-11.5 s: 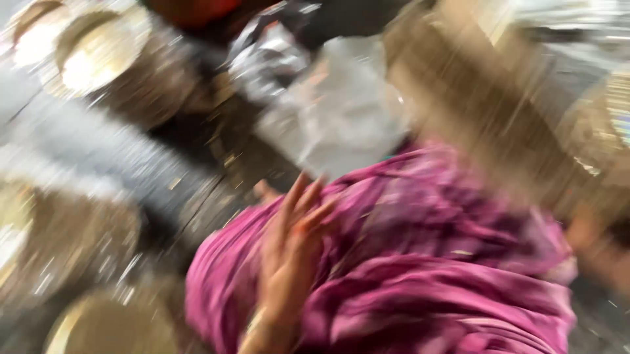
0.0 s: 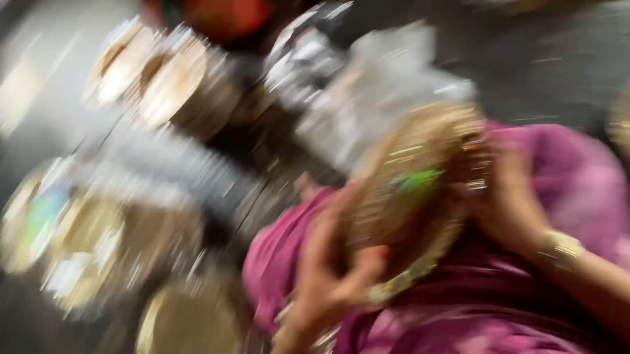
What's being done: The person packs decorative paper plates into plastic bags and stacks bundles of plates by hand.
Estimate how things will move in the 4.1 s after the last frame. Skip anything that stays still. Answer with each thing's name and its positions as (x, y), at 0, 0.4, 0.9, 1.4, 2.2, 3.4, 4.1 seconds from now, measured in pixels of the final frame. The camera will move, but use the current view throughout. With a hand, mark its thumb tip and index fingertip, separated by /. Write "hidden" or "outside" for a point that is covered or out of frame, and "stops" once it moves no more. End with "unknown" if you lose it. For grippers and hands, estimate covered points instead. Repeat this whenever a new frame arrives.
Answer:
stack of gold paper plates: (413, 202) (373, 208) (418, 193) (417, 201) (461, 204) (470, 222) (467, 224)
left hand: (373, 255)/(349, 194) (395, 315)/(350, 212) (384, 298)/(373, 215) (384, 294)/(375, 217) (394, 289)/(389, 216) (388, 309)/(391, 227) (389, 315)/(389, 233)
right hand: (459, 192)/(474, 143) (443, 229)/(458, 205) (444, 238)/(460, 223) (446, 242)/(444, 227) (538, 232)/(540, 219) (531, 248)/(536, 233) (537, 255)/(521, 219)

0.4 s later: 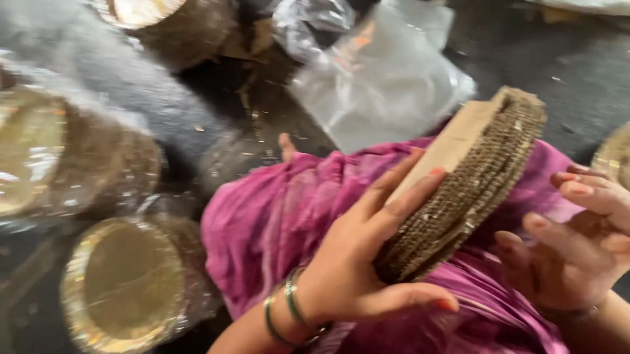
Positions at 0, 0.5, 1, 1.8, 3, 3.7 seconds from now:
stack of gold paper plates: (463, 187) (519, 183) (522, 194) (544, 207) (558, 232) (554, 233)
left hand: (450, 313)/(432, 184) (456, 297)/(457, 195) (458, 292)/(460, 198) (472, 290)/(481, 202) (458, 310)/(476, 215) (458, 318)/(474, 222)
right hand: (506, 229)/(542, 208) (510, 239)/(546, 230) (517, 246)/(540, 231) (594, 257)/(610, 245) (590, 273)/(611, 260) (593, 282)/(600, 241)

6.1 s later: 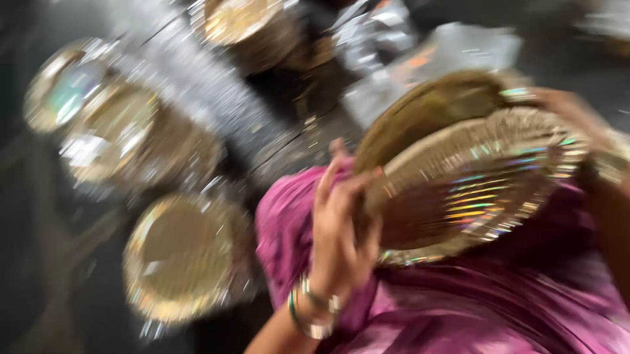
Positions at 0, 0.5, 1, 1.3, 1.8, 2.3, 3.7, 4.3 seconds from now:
stack of gold paper plates: (472, 189) (339, 181) (305, 210) stops
gold foil paper plate: hidden hidden (595, 132) (618, 154) (546, 162) (547, 160) (556, 159) (549, 158)
left hand: (367, 211)/(366, 167) (257, 207)/(248, 195) (411, 201)/(415, 163) (518, 202)/(514, 158) (530, 231)/(540, 151) (534, 256)/(554, 191) (526, 234)/(520, 196) (501, 221)/(503, 208)

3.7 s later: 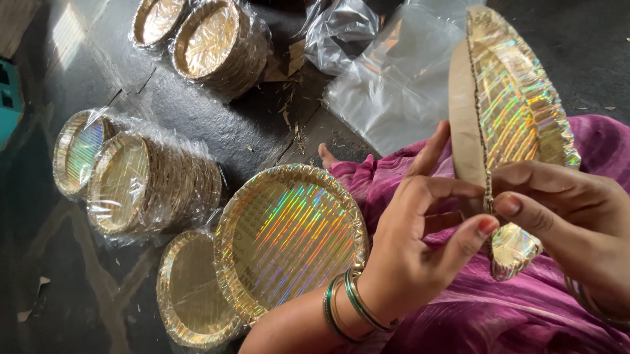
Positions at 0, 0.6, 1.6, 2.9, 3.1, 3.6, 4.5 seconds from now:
gold foil paper plate: (517, 133) (517, 130) (531, 132) (447, 153) (431, 138) (487, 129) (586, 30)
gold foil paper plate: hidden hidden hidden hidden hidden (456, 186) (576, 153)
left hand: (483, 225)/(471, 187) (463, 215)/(464, 201) (474, 230)/(474, 219) (356, 165)/(341, 131) (364, 166)/(345, 132) (359, 157)/(350, 122) (464, 147)/(460, 119)
right hand: (512, 201)/(490, 181) (503, 216)/(478, 188) (505, 244)/(491, 203) (486, 249)/(450, 240) (488, 228)/(455, 190) (575, 209)/(520, 191) (515, 248)/(510, 216)

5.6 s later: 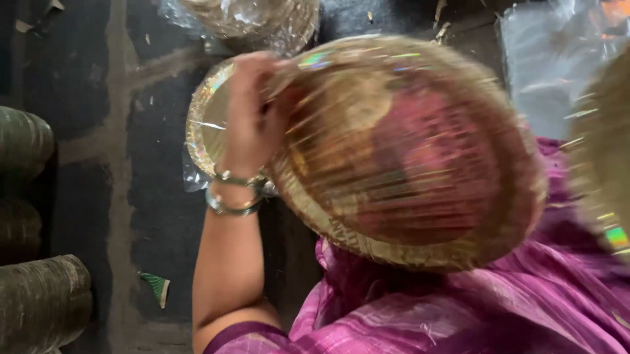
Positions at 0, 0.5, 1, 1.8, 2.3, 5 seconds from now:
stack of gold paper plates: (404, 157) (125, 181) (331, 178) (385, 146) (384, 154) hidden
clear plastic bag: (556, 69) (556, 69) (556, 69) (556, 69) (556, 69) (604, 38)
left hand: (292, 90)/(282, 70) (127, 177)/(126, 151) (220, 167)/(196, 139) (280, 129)/(270, 97) outside (529, 40)/(535, 31)

